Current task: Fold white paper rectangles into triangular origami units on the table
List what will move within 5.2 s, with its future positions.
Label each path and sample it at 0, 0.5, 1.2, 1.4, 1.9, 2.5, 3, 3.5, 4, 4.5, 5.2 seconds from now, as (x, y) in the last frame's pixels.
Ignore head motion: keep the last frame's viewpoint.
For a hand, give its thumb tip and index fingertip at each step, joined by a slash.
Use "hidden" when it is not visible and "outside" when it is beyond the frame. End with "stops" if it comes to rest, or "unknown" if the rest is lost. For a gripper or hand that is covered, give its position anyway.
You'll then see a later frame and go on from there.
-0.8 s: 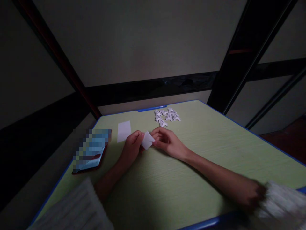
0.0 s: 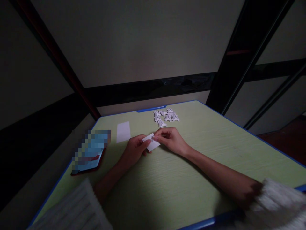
folded white paper: (152, 142) (154, 144) (152, 145) (150, 145) (153, 149) (154, 148) (153, 138) (155, 139) (157, 144) (156, 145) (154, 142)
left hand: (152, 140)/(152, 144) (153, 143)/(154, 147) (153, 142)/(153, 150) (153, 142)/(152, 149) (156, 146)/(153, 151) (157, 145)/(157, 148) (153, 141)/(154, 140) (152, 143)/(155, 139) (155, 146)/(157, 147) (154, 141)/(152, 143) (152, 140)/(148, 142)
right hand: (153, 138)/(154, 140) (153, 137)/(157, 139) (152, 138)/(156, 139) (151, 139)/(155, 143) (151, 141)/(157, 146) (151, 140)/(159, 146) (154, 133)/(157, 137) (155, 133)/(159, 138) (153, 138)/(155, 143) (152, 139)/(155, 143) (152, 144)/(153, 145)

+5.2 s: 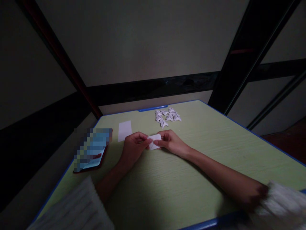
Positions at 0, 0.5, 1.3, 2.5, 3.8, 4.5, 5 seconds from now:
folded white paper: (155, 142) (156, 141) (154, 140) (148, 138) (145, 141) (149, 143) (150, 144)
left hand: (153, 140)/(149, 141) (154, 139)/(151, 141) (149, 136)/(149, 145) (150, 136)/(149, 143) (148, 137)/(149, 143) (150, 140)/(151, 146) (151, 140)/(151, 148)
right hand: (153, 144)/(154, 145) (155, 142)/(155, 144) (152, 142)/(154, 142) (154, 143)/(151, 129) (149, 143)/(147, 141) (150, 137)/(154, 139) (152, 136)/(155, 139)

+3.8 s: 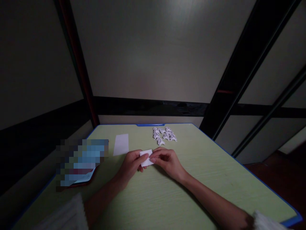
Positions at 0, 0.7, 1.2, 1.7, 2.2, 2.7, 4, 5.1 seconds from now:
folded white paper: (147, 158) (150, 160) (151, 161) (149, 161) (149, 161) (149, 162) (156, 161) (153, 158)
left hand: (150, 154)/(149, 160) (151, 158)/(151, 164) (152, 158)/(151, 165) (153, 160)/(150, 165) (152, 161)/(149, 165) (153, 160)/(149, 165) (151, 158)/(153, 152) (149, 159)/(152, 159)
right hand: (151, 160)/(150, 158) (153, 154)/(155, 156) (154, 154)/(155, 156) (152, 155)/(155, 158) (151, 154)/(156, 158) (152, 155)/(157, 163) (155, 151)/(159, 160) (154, 154)/(154, 157)

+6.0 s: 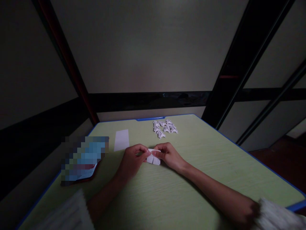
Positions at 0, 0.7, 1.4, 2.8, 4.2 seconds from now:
left hand: (150, 153)/(148, 155) (150, 153)/(148, 153) (150, 151)/(148, 152) (151, 154)/(147, 161) (153, 163)/(150, 167)
right hand: (151, 153)/(154, 159) (150, 155)/(154, 158) (152, 153)/(154, 155) (151, 158)/(153, 160) (154, 164)/(155, 163)

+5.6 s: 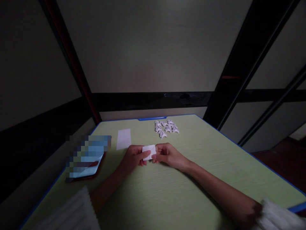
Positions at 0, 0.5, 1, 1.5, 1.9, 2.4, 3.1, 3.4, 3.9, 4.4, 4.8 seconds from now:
left hand: (151, 152)/(148, 159) (151, 149)/(149, 155) (152, 152)/(152, 156) (150, 150)/(150, 152) (152, 152)/(152, 155) (152, 155)/(152, 158) (155, 157)/(153, 158) (154, 157)/(153, 160) (155, 156)/(153, 161) (154, 153)/(152, 161) (156, 155)/(154, 163)
right hand: (151, 158)/(154, 158) (153, 149)/(155, 150) (152, 152)/(154, 148) (160, 143)/(162, 140) (156, 151)/(154, 149) (155, 151)/(155, 152) (154, 149)/(155, 152) (154, 149)/(154, 151) (154, 149)/(155, 151) (154, 148)/(156, 151) (152, 153)/(158, 159)

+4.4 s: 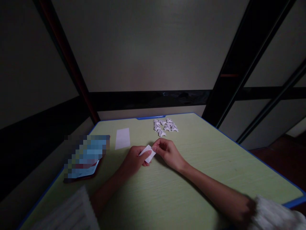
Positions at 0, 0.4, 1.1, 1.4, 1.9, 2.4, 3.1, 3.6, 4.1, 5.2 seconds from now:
folded white paper: (148, 154) (149, 157) (150, 155) (150, 151) (147, 146) (147, 146) (147, 146) (147, 149) stops
left hand: (153, 152)/(151, 160) (155, 154)/(153, 162) (153, 151)/(155, 159) (153, 153)/(155, 156) (151, 148)/(152, 149) (152, 148)/(153, 149) (150, 147)/(152, 149) stops
right hand: (153, 147)/(155, 150) (151, 152)/(157, 158) (154, 150)/(158, 156) (155, 146)/(158, 151) (152, 150)/(156, 145) (152, 148)/(153, 146) (154, 148)/(151, 148) (153, 150)/(151, 152) (153, 148)/(155, 152) (151, 151)/(155, 154)

